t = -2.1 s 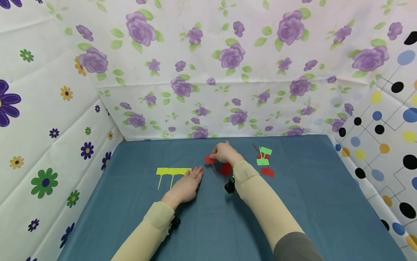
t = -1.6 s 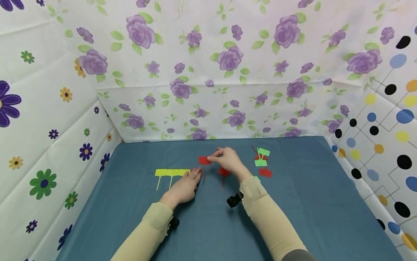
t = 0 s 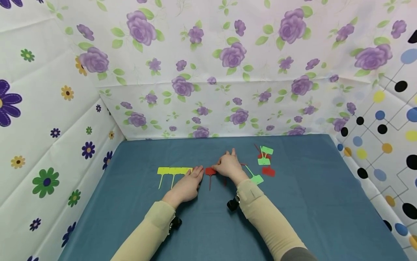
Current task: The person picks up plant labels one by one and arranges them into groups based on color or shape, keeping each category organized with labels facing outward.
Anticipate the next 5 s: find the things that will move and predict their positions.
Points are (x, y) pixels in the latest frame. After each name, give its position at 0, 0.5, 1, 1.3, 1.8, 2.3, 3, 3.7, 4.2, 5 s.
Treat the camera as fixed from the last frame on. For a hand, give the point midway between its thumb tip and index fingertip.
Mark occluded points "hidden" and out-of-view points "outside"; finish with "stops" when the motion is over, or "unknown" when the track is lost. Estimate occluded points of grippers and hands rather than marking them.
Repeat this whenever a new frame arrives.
right hand: (213, 167) (211, 168) (213, 168) (214, 167) (221, 166) (226, 164) (228, 166) (227, 170) stops

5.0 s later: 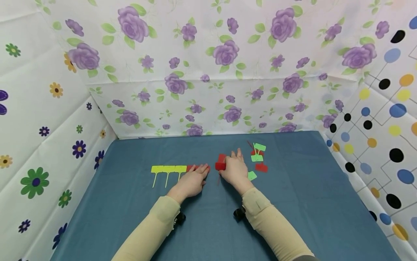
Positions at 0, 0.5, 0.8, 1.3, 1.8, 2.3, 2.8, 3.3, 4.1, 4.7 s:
right hand: (220, 167) (217, 160) (217, 157) (216, 165) stops

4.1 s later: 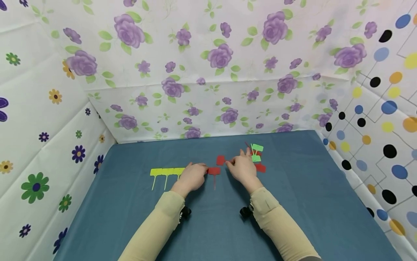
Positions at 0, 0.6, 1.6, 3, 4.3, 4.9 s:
left hand: (204, 170) (205, 168) (217, 176) stops
right hand: (225, 166) (228, 163) (242, 163) (241, 163) (238, 165) (228, 170)

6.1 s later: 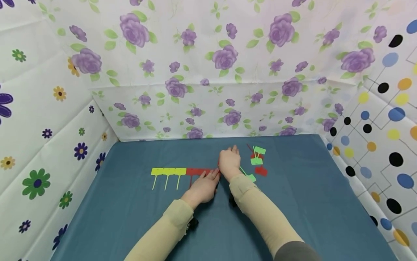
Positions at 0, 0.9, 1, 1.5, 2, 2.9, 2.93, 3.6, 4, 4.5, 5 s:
red plant label: hidden hidden hidden (219, 160) (220, 161) (221, 159) (221, 159) (226, 166) (227, 170) stops
right hand: (219, 160) (218, 160) (218, 161) (218, 162) (218, 160) (219, 159) (220, 159) (229, 161) (232, 167) (231, 168) (229, 169)

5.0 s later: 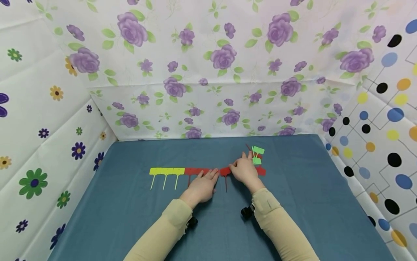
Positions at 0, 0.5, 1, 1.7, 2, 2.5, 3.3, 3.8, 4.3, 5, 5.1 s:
red plant label: (261, 171) (261, 171) (261, 171) (261, 171) (261, 171) (261, 171) (261, 171) (261, 171) (261, 171) (268, 169) (272, 168)
right hand: (228, 168) (228, 168) (229, 169) (229, 173) (229, 172) (236, 164) (238, 162) (231, 167) (231, 169) (246, 176) (250, 177)

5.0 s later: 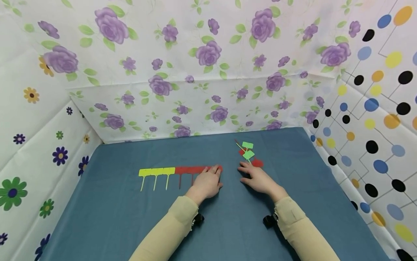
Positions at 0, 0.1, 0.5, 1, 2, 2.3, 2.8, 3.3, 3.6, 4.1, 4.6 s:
red plant label: (257, 163) (261, 163) (270, 158) (274, 157) (274, 156) (274, 156) (274, 156) (274, 156) (275, 156) (276, 155) (275, 151)
right hand: (236, 172) (240, 172) (249, 171) (255, 165) (271, 156) (271, 156) (272, 156) (272, 156) (272, 156) (273, 157) (271, 153)

